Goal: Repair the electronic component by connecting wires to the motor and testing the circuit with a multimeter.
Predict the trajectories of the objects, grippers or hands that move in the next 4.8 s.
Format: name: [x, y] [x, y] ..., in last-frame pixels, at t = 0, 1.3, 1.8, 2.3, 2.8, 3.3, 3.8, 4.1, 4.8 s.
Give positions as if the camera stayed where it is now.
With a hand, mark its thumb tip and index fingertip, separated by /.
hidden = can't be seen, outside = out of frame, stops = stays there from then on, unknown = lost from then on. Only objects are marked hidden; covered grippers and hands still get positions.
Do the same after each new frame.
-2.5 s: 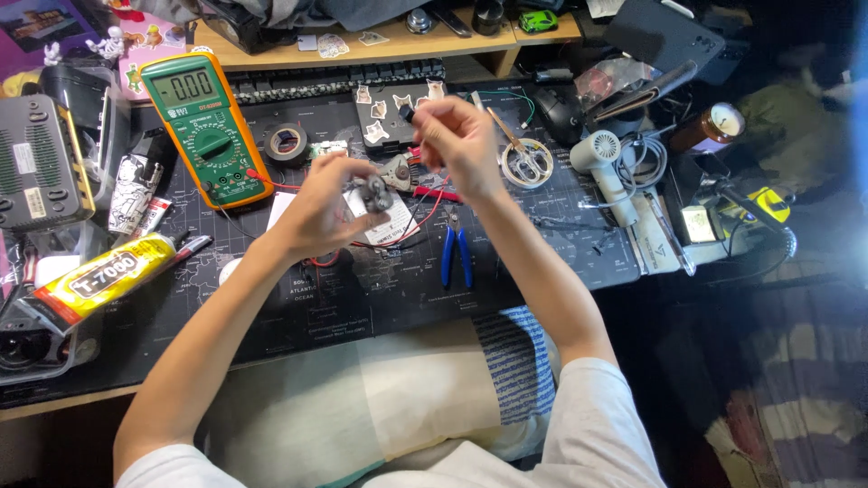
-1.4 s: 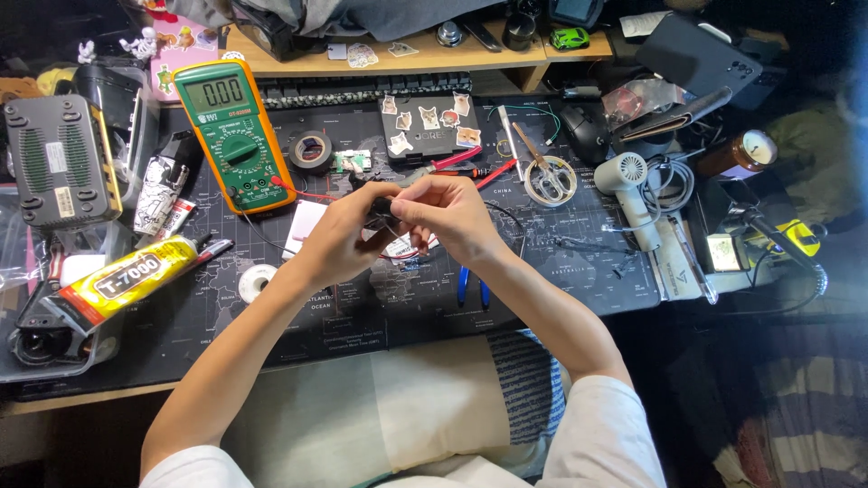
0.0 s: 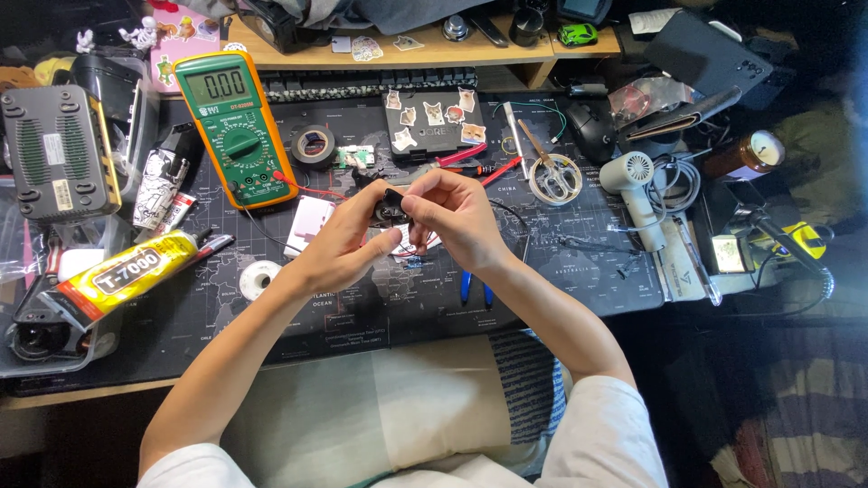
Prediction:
two-cell battery pack: [389, 211] [379, 219] [382, 221] [374, 224] [373, 222] [373, 219] [378, 222] [384, 227] [383, 215]
strip of black electrical tape: [393, 197] [411, 175] [408, 203] [413, 178] [417, 180] [417, 182] [413, 182] [413, 180] [412, 192]
left hand: [402, 231]/[412, 205] [415, 237]/[403, 204] [402, 236]/[401, 214] [403, 239]/[396, 222] [400, 247]/[387, 204] [401, 252]/[387, 212] [394, 249]/[384, 209] [396, 241]/[392, 210] [400, 239]/[395, 188]
right hand: [405, 204]/[403, 200] [390, 222]/[391, 193] [393, 226]/[398, 208] [406, 192]/[405, 190] stops

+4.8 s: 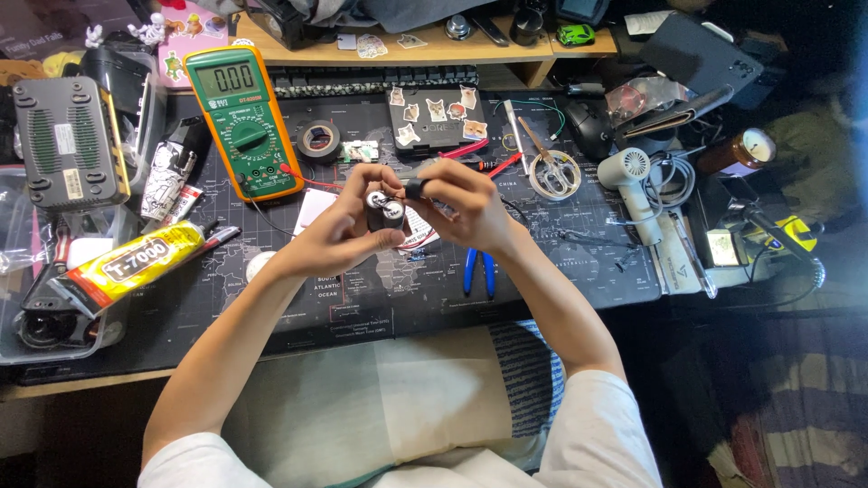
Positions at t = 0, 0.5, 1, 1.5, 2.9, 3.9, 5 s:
strip of black electrical tape: [412, 188] [429, 176] [411, 187] [395, 197] [394, 205] hidden hidden
left hand: [401, 234]/[396, 184] [403, 227]/[394, 182] [385, 214]/[386, 167] [393, 211]/[389, 187] [387, 214]/[390, 194] [382, 216]/[397, 199] [380, 203]/[402, 196]
right hand: [406, 194]/[408, 200] [421, 199]/[417, 188] [408, 197]/[390, 196] [409, 193]/[405, 171] [411, 207]/[406, 185] [409, 205]/[401, 177] [406, 197]/[391, 163]

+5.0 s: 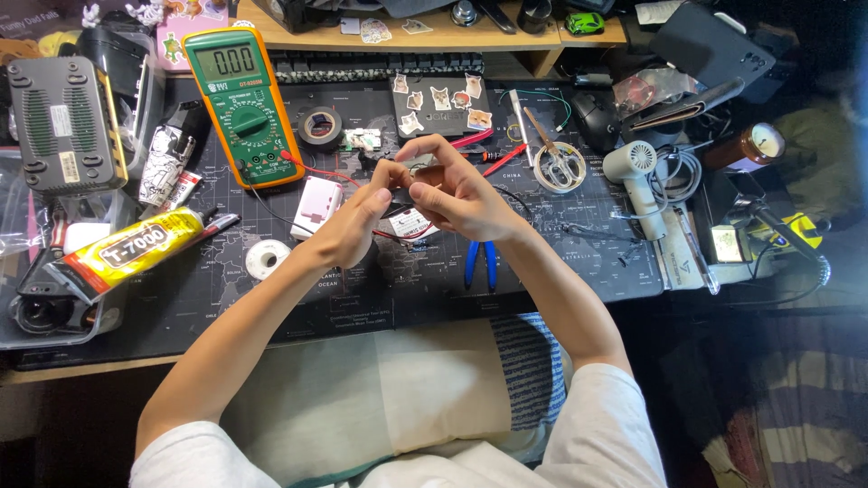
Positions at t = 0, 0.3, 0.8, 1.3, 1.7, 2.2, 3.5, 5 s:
two-cell battery pack: [399, 197] [399, 196] [399, 192] [393, 195] [391, 198] [387, 202] [380, 210] [383, 191]
strip of black electrical tape: hidden hidden hidden hidden hidden hidden [382, 206] [385, 187]
left hand: [388, 194]/[409, 187] [389, 195]/[408, 185] [388, 191]/[400, 184] [384, 201]/[389, 190] [382, 205]/[386, 193] [377, 211]/[383, 197] [378, 218]/[376, 201] [371, 185]/[377, 163]
right hand: [415, 188]/[400, 153] [414, 189]/[398, 149] [409, 189]/[398, 150] [413, 189]/[402, 168] [413, 187]/[401, 166] [412, 194]/[398, 176] [385, 214]/[389, 197] [394, 205]/[394, 185]

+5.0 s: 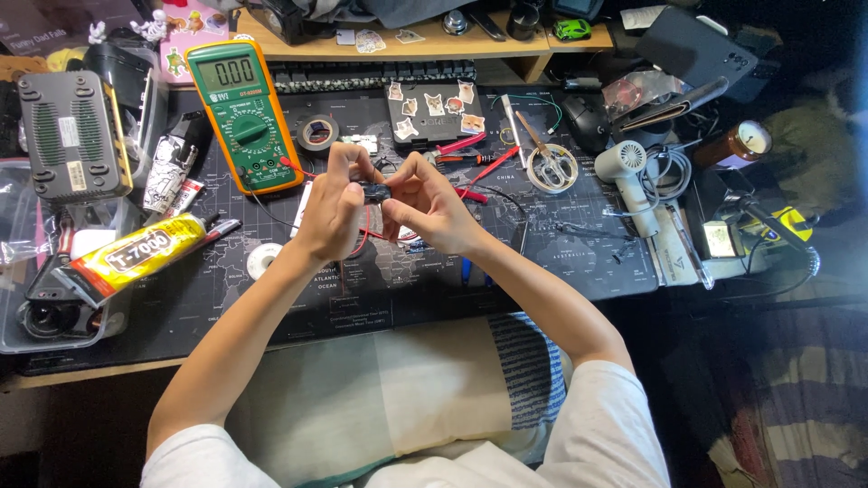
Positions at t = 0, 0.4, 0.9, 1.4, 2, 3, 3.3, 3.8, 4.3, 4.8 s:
two-cell battery pack: [374, 195] [384, 196] [410, 185] [413, 185] [396, 185] [395, 190] [390, 186] [287, 119] [264, 94] [235, 94]
strip of black electrical tape: [376, 191] [384, 191] [409, 180] [409, 180] [391, 176] [390, 180] [384, 180] [272, 102] [270, 87] [249, 80]
crumpled black tape scrap: [363, 163] [363, 163] [363, 163] [363, 163] [363, 163] [363, 163] [363, 163] [363, 163] [363, 163] [384, 157]
left hand: [362, 189]/[368, 169] [371, 199]/[372, 167] [390, 188]/[400, 182] [390, 188]/[404, 178] [380, 185]/[381, 162] [377, 187]/[382, 165] [375, 194]/[398, 191] [280, 109]/[244, 78] [275, 98]/[260, 76] [256, 91]/[238, 73]
right hand: [385, 208]/[385, 189] [382, 207]/[384, 179] [397, 193]/[406, 170] [399, 194]/[405, 168] [415, 185]/[400, 171] [406, 179]/[398, 173] [404, 182]/[396, 176] [415, 154]/[399, 144] [387, 160]/[384, 147] [362, 161]/[372, 162]

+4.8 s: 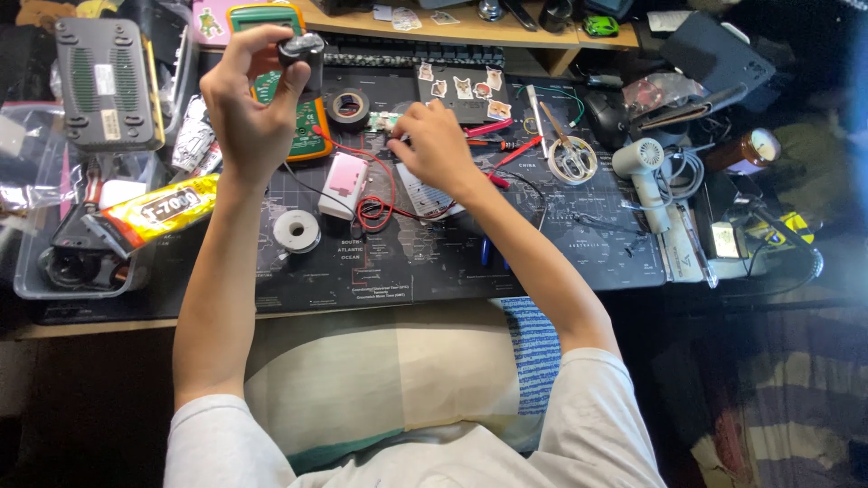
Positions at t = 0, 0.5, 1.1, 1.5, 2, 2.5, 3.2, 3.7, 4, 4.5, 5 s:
two-cell battery pack: [302, 54] [375, 140] [424, 198] [415, 213] stops
roll of black electrical tape: [349, 108] [349, 108] [349, 108] [349, 108] hidden hidden [357, 117] [444, 143] [460, 157] [454, 165] [442, 171]
small green circuit board: [384, 122] [414, 132] [416, 135] [409, 135] [385, 103] [389, 72] [406, 115] stops
crumpled black tape scrap: [417, 137] [439, 132] [438, 141] [434, 142] [490, 125] [587, 142] hidden hidden hidden hidden hidden
left hand: [307, 57]/[291, 38] [426, 182]/[430, 173] [429, 201]/[429, 187] [395, 143]/[390, 141] [365, 105]/[361, 113] [386, 90]/[386, 96] [367, 141]/[343, 106] [434, 168]/[440, 110] [454, 173]/[463, 140] [427, 156]/[432, 157] [398, 171]/[406, 172]
right hand: [387, 143]/[396, 145] [461, 138]/[456, 132] [460, 137]/[446, 137] [454, 135]/[441, 138] [500, 112]/[489, 126] [581, 124]/[586, 147] [568, 109]/[555, 111] [443, 177]/[470, 104] [424, 187]/[448, 124] [430, 189]/[443, 131] [424, 196]/[431, 137]

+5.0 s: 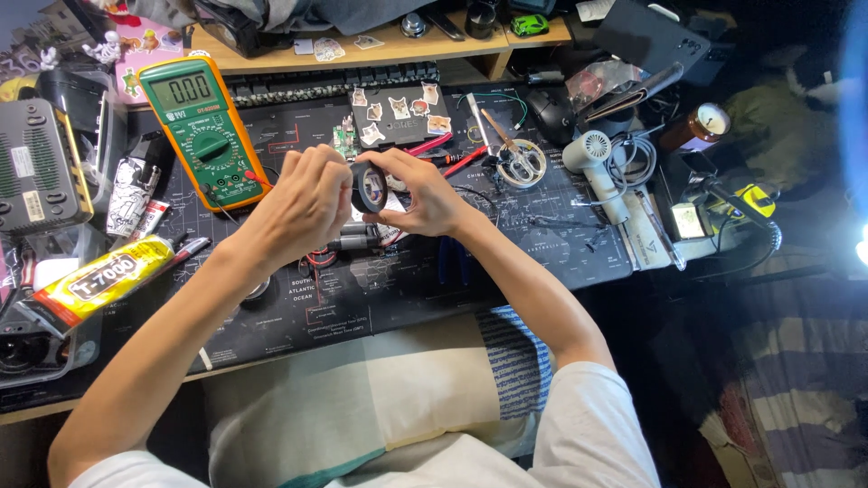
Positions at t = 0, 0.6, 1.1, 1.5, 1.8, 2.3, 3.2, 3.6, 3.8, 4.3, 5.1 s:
roll of black electrical tape: [369, 187] [368, 184] [365, 177] [329, 178] [294, 170] [277, 156] [299, 160] [314, 168] [311, 167] [320, 171] hidden
metal scissors: [511, 148] [511, 148] [511, 148] [511, 148] [506, 141] [536, 105] [440, 146] [380, 161] [380, 163] [377, 168] [516, 154]
left hand: [336, 192]/[342, 192] [341, 177]/[348, 177] [346, 195]/[335, 172] [324, 203]/[316, 160] [289, 187]/[272, 156] [277, 178]/[262, 140] [300, 184]/[283, 139] [308, 190]/[299, 145] [306, 189]/[302, 146] [314, 196]/[319, 150] [296, 158]/[319, 123]
right hand: [363, 213]/[357, 155] [361, 214]/[358, 150] [359, 211]/[352, 151] [427, 163]/[434, 131] [515, 162]/[535, 167] [551, 125]/[544, 107] [457, 172]/[450, 149] [416, 181]/[397, 152] [415, 180]/[398, 153] [401, 177]/[387, 162] [536, 169]/[530, 152]

